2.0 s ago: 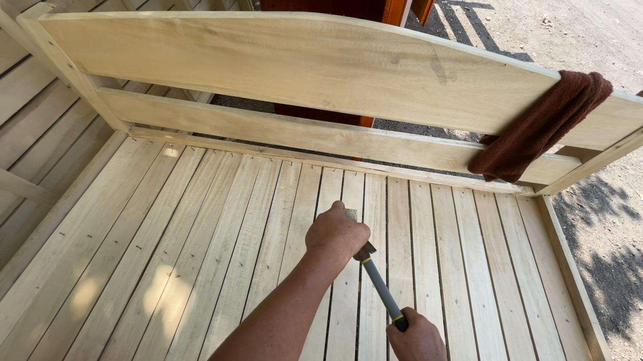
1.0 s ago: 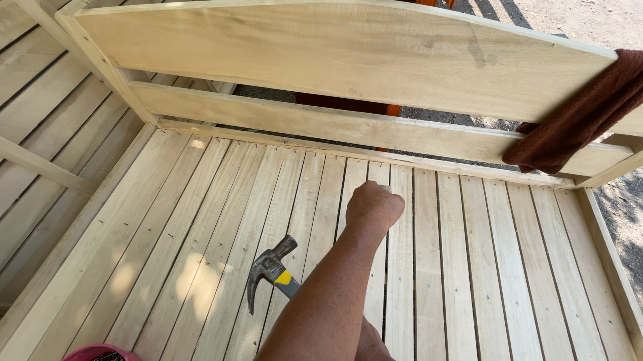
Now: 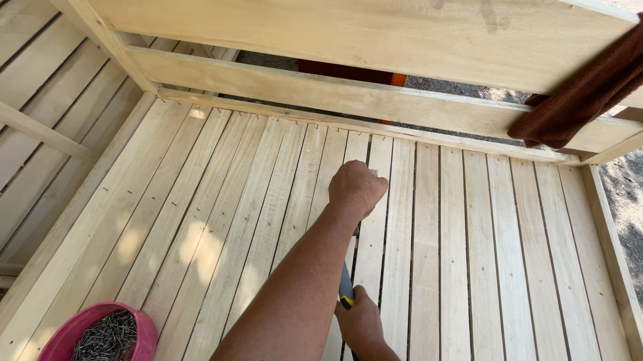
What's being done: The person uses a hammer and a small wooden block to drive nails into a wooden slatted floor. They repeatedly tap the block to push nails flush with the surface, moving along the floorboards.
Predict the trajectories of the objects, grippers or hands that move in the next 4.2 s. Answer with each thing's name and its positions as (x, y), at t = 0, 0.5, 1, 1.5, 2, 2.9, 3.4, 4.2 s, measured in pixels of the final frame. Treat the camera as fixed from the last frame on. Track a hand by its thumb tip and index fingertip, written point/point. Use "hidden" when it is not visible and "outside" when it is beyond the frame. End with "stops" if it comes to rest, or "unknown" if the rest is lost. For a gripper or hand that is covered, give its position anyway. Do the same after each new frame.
claw hammer with gray and yellow handle: (346, 283) (358, 277) (353, 272) (373, 299) (385, 294) (399, 269) (401, 258) (406, 256)
small wooden block: (373, 176) (380, 183) (375, 188) (365, 196) (355, 204) (354, 202) (323, 196) (320, 202)
left hand: (379, 182)/(371, 189) (386, 188)/(375, 190) (383, 192)/(371, 194) (372, 212)/(362, 205) (360, 212)/(355, 201) (363, 214)/(355, 200) (320, 210)/(315, 191) (315, 220)/(305, 195)
right hand: (332, 300)/(344, 302) (347, 292)/(363, 296) (338, 297)/(352, 294) (398, 346)/(397, 331) (386, 321)/(398, 329) (399, 293)/(415, 310) (403, 285)/(422, 298) (402, 277)/(422, 295)

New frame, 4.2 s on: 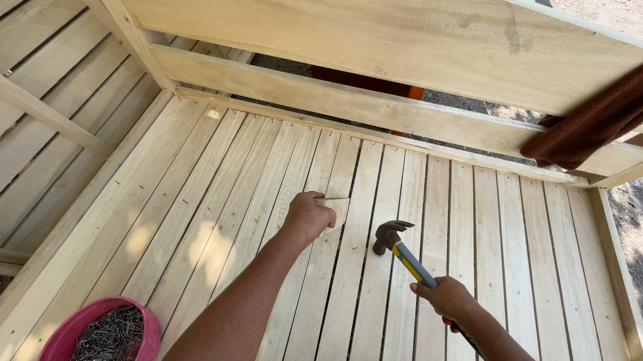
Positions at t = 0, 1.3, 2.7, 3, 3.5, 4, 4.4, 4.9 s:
claw hammer with gray and yellow handle: (415, 267) (391, 259) (398, 273) (410, 288) (397, 285) (377, 298) (390, 300) (391, 289)
small wooden block: (336, 208) (344, 208) (353, 210) stops
left hand: (330, 225)/(320, 200) (353, 229)/(340, 208) (360, 230)/(350, 214) (357, 231)/(349, 213) (362, 232)/(354, 217) (357, 231)/(350, 219) (354, 233)/(345, 210) (355, 235)/(347, 216)
right hand: (411, 288)/(430, 307) (385, 289)/(399, 291) (396, 304)/(408, 316) (407, 319)/(422, 332) (393, 318)/(408, 329) (362, 324)/(371, 341) (369, 328)/(378, 345) (366, 313)/(372, 330)

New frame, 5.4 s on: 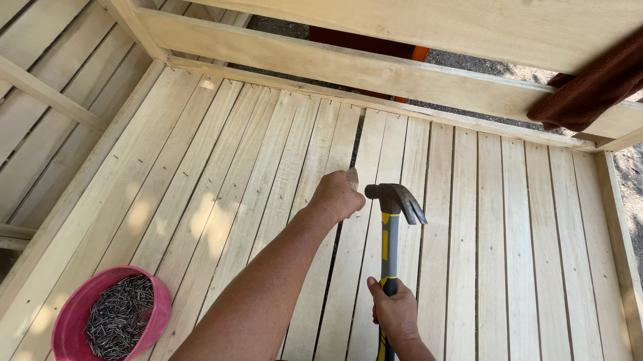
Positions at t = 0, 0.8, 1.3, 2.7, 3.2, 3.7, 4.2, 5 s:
claw hammer with gray and yellow handle: (389, 256) (384, 253) (386, 253) (379, 253) (379, 255) (381, 255) (372, 238) (355, 186)
small wooden block: (352, 179) (352, 178) (352, 177) (362, 175) (344, 161) (309, 167) (294, 155) (295, 157)
left hand: (358, 202)/(347, 184) (359, 201)/(346, 177) (359, 201)/(350, 186) (368, 189)/(360, 188) (350, 177)/(341, 173) (312, 170)/(308, 167) (281, 149)/(283, 146) (287, 151)/(287, 147)
right hand: (369, 280)/(377, 298) (369, 279)/(380, 295) (370, 278)/(380, 296) (375, 284)/(386, 295) (377, 288)/(386, 293) (374, 290)/(382, 298) (362, 269)/(373, 281) (337, 209)/(348, 212)

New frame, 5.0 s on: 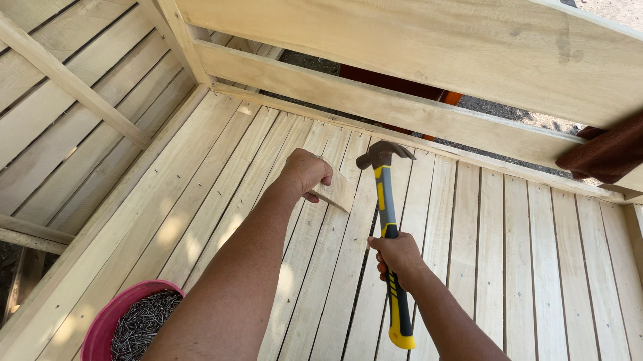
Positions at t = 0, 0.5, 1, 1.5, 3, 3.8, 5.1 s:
claw hammer with gray and yellow handle: (389, 221) (416, 213) (421, 215) (413, 217) (422, 223) (419, 238) (419, 238)
small wooden block: (334, 188) (353, 174) (356, 171) (350, 177) (353, 184) (361, 187) (361, 192)
left hand: (327, 181)/(326, 177) (368, 180)/(353, 175) (365, 186)/(355, 173) (361, 191)/(352, 176) (357, 202)/(351, 194) (365, 203)/(358, 197) (366, 204)/(361, 199)
right hand: (369, 241)/(381, 245) (398, 246)/(411, 258) (406, 249)/(421, 263) (400, 257)/(416, 269) (419, 262)/(437, 275) (406, 274)/(419, 288) (418, 286)/(434, 299)

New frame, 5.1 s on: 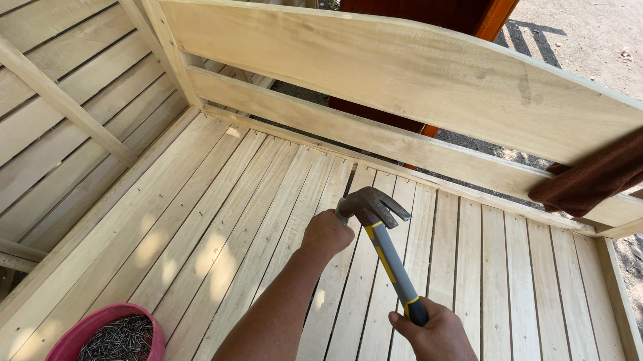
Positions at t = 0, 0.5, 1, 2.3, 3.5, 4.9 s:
claw hammer with gray and yellow handle: (395, 266) (395, 270) (412, 295) (371, 301) (381, 296) (364, 297)
small wooden block: (341, 218) (342, 218) (341, 212) (348, 199) (344, 201) (289, 221)
left hand: (345, 230)/(340, 225) (345, 233)/(339, 228) (348, 233)/(335, 208) (357, 206)/(344, 205) (350, 210)/(340, 205) (285, 240)/(281, 209)
right hand: (393, 314)/(408, 329) (390, 311)/(406, 328) (404, 333)/(417, 341) (362, 333)/(378, 334) (375, 330)/(390, 331) (357, 342)/(377, 345)

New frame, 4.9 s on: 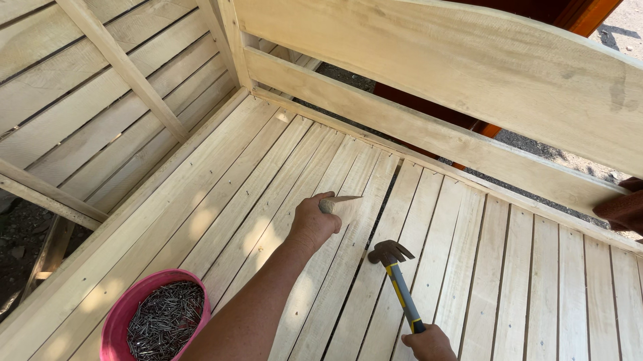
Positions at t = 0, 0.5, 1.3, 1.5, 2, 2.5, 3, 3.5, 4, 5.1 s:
claw hammer with gray and yellow handle: (403, 293) (403, 294) (402, 276) (404, 237) (399, 232) (416, 233) (418, 237) (424, 236) (423, 240) (420, 248)
small wooden block: (341, 209) (335, 209) (345, 196) (350, 195) (356, 190) (364, 185) (362, 185) (366, 190) stops
left hand: (336, 227)/(332, 196) (328, 226)/(323, 197) (345, 211)/(342, 203) (351, 212)/(348, 206) (356, 205)/(351, 202) (367, 199)/(354, 187) (369, 198)/(362, 191) (371, 205)/(362, 195) (369, 208)/(364, 200) (370, 209)/(365, 202)
right hand: (393, 336)/(413, 342) (394, 335)/(416, 339) (389, 312)/(405, 321) (384, 254)/(397, 267) (377, 254)/(391, 263) (396, 267)/(411, 282) (410, 282)/(425, 297) (413, 278)/(427, 294) (409, 283)/(421, 297) (411, 289)/(424, 303)

